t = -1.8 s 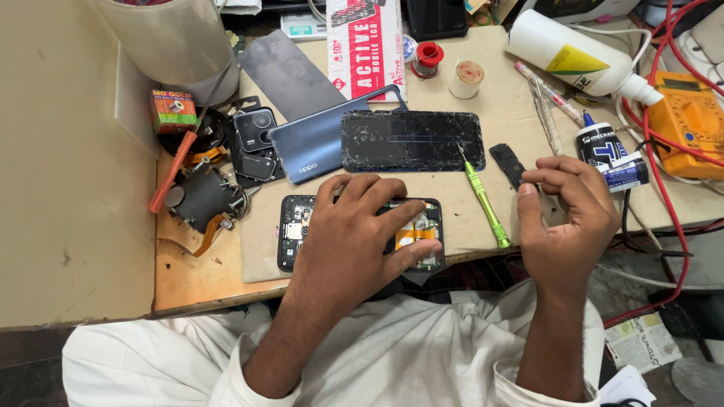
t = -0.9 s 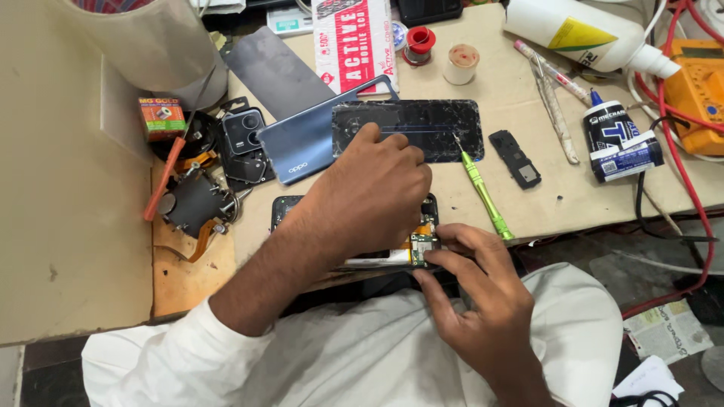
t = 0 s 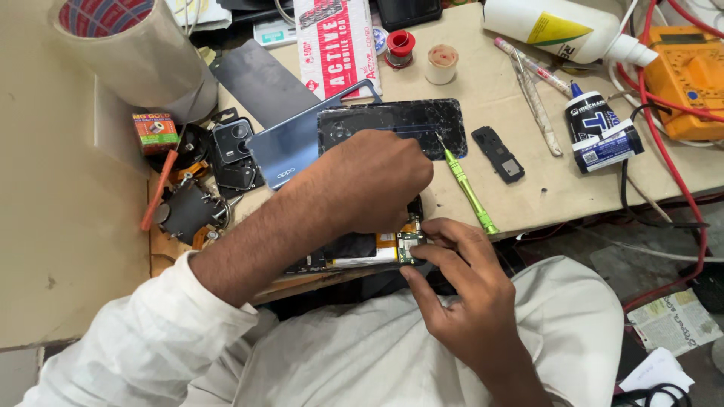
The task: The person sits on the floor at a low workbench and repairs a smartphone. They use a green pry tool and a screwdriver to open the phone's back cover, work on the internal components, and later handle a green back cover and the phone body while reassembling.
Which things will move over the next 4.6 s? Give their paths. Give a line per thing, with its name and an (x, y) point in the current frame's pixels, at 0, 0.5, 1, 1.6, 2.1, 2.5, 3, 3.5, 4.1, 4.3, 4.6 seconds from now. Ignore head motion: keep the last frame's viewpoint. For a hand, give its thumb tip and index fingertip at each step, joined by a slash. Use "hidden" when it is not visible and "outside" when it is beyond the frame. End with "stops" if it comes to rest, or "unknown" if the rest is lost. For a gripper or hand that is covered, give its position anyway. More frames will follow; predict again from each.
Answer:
opened black smartphone body: (345, 237) (337, 233) (317, 236) stops
metal tweezers: (536, 104) (536, 104) (515, 65) (420, 203) (426, 210) (427, 210) (426, 212) stops
left hand: (387, 208)/(386, 193) (408, 269)/(384, 192) (382, 291)/(367, 213) (368, 295)/(359, 221) (371, 297)/(362, 224) (372, 295)/(362, 222) stops
right hand: (408, 272)/(419, 252) (463, 203)/(469, 189) (520, 90)/(529, 70) (436, 213)/(422, 190) (441, 220)/(432, 199) (438, 218)/(431, 201) (435, 219)/(428, 202) (433, 213)/(433, 200) (429, 215)/(434, 210) stops

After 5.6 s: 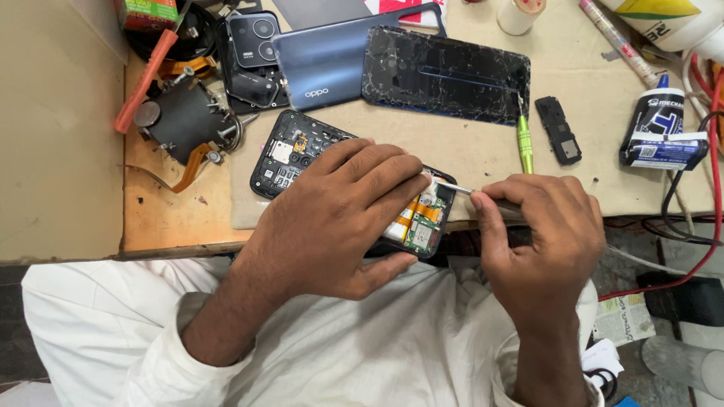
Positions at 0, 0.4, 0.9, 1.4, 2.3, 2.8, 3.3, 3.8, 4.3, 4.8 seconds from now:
metal tweezers: (476, 193) (478, 189) (477, 193) (476, 196) (475, 192) (477, 196) (476, 197) (464, 208) (471, 199) (468, 200)
right hand: (478, 196)/(490, 197) (481, 194)/(494, 197) (477, 196)/(491, 197) (476, 200)/(492, 198) (474, 195)/(491, 195) (475, 200)/(489, 204) (471, 200)/(487, 198) (464, 207)/(477, 211) (468, 206)/(483, 202) (468, 202)/(483, 205)

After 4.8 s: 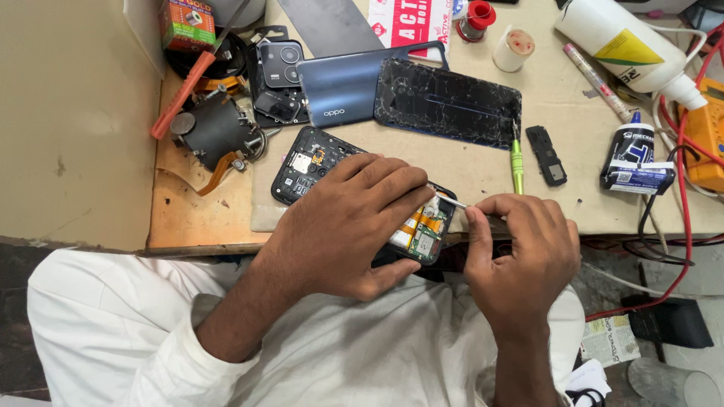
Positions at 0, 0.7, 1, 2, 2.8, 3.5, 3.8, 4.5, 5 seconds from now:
opened black smartphone body: (363, 196) (364, 197) (362, 199) (370, 208) (377, 206) (383, 204) (380, 214) (374, 208) (371, 209)
metal tweezers: (469, 208) (483, 221) (481, 227) (566, 190) (508, 229) (453, 265) (456, 272) stops
green screwdriver: (517, 167) (517, 167) (517, 167) (542, 204) (527, 116) stops
left hand: (413, 271)/(423, 189) (414, 276)/(432, 186) (427, 224)/(421, 199) (431, 207)/(436, 196) (423, 173)/(420, 170) (440, 197)/(438, 189) (433, 204)/(437, 190) (436, 205)/(446, 185) (431, 194)/(424, 188)
right hand: (470, 210)/(483, 213) (482, 225)/(495, 222) (476, 234)/(491, 216) (537, 187)/(564, 168) (464, 115)/(495, 77) (417, 271)/(444, 217) (424, 276)/(447, 219) (419, 271)/(445, 217) (417, 270)/(446, 217)

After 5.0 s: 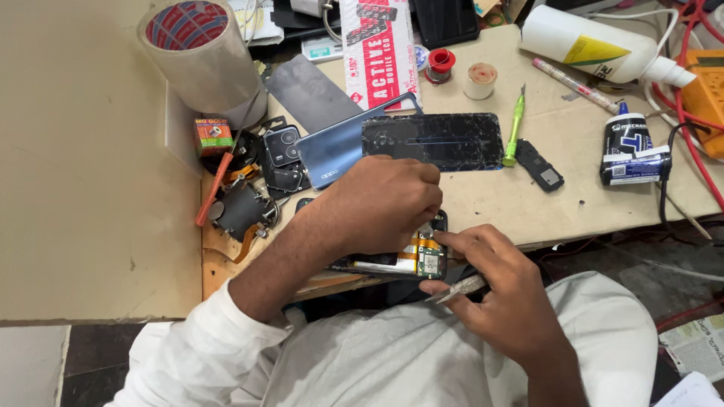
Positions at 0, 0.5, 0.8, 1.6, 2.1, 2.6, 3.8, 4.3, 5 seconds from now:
opened black smartphone body: (371, 242) (370, 241) (368, 242) (352, 237) (341, 233) (340, 234) (344, 235) (344, 236) (343, 252)
metal tweezers: (458, 288) (457, 287) (460, 288) (507, 222) (484, 215) (482, 217) (472, 218) (477, 218) (471, 131)
left hand: (422, 218)/(415, 214) (412, 229)/(422, 219) (395, 242)/(417, 222) (408, 258)/(412, 225) (412, 285)/(399, 233) (410, 285)/(399, 233) (410, 284)/(399, 232) (411, 287)/(400, 234) (398, 356)/(390, 326)
right hand: (422, 289)/(441, 236) (422, 286)/(437, 233) (423, 287)/(436, 233) (475, 235)/(481, 213) (452, 217)/(463, 214) (453, 220)/(458, 211) (444, 220)/(455, 214) (453, 222)/(458, 215) (451, 162)/(443, 153)

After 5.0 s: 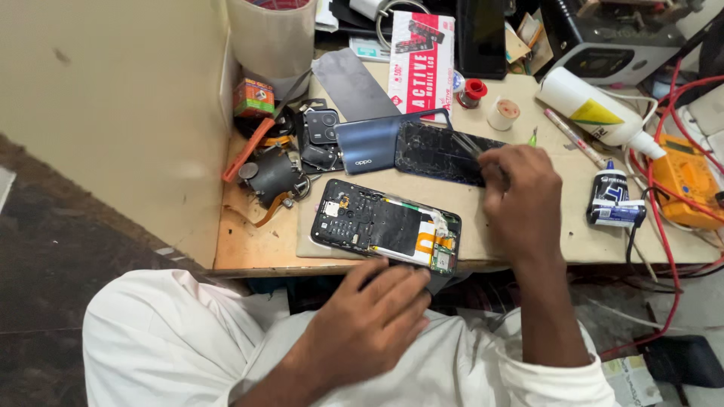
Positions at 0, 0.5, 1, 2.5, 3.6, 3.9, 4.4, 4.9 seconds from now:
opened black smartphone body: (386, 226) (376, 230) (378, 272) outside outside stops
metal tweezers: (480, 156) (505, 150) stops
left hand: (423, 326)/(421, 298) (394, 352)/(394, 330) (374, 319)/(399, 294) outside/(302, 361) outside/(332, 354) outside/(330, 355) outside/(329, 355) outside/(327, 356)
right hand: (487, 170)/(484, 160) (398, 286)/(399, 209) (392, 330)/(407, 258) outside outside outside outside outside

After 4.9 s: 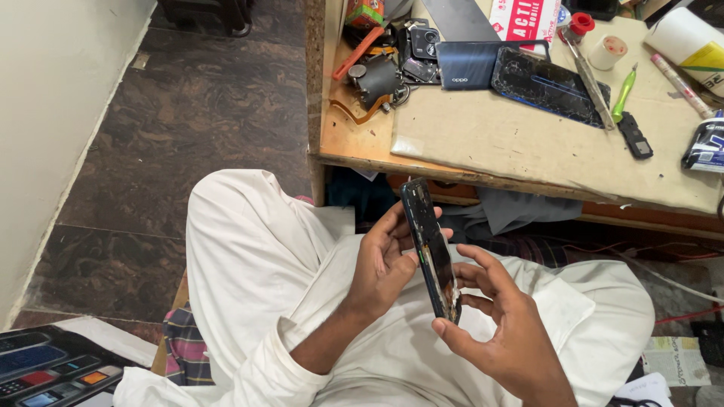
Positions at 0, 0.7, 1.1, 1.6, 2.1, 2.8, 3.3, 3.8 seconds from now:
opened black smartphone body: (431, 252) (429, 254) (427, 256) (429, 255) (428, 254) (427, 259) (424, 246) (418, 245)
green phone panel: hidden hidden hidden hidden hidden (405, 261) (390, 243) (380, 240)
left hand: (415, 256)/(419, 195) (413, 255)/(409, 193) (412, 257)/(411, 203) (413, 256)/(411, 207) (412, 255)/(412, 207) (402, 257)/(407, 203) (405, 242)/(401, 196) (408, 241)/(391, 185)
right hand: (436, 322)/(457, 245) (432, 323)/(454, 246) (431, 330)/(453, 245) (431, 327)/(455, 243) (429, 327)/(453, 244) (429, 327)/(453, 249) (420, 328)/(477, 242) (411, 331)/(475, 246)

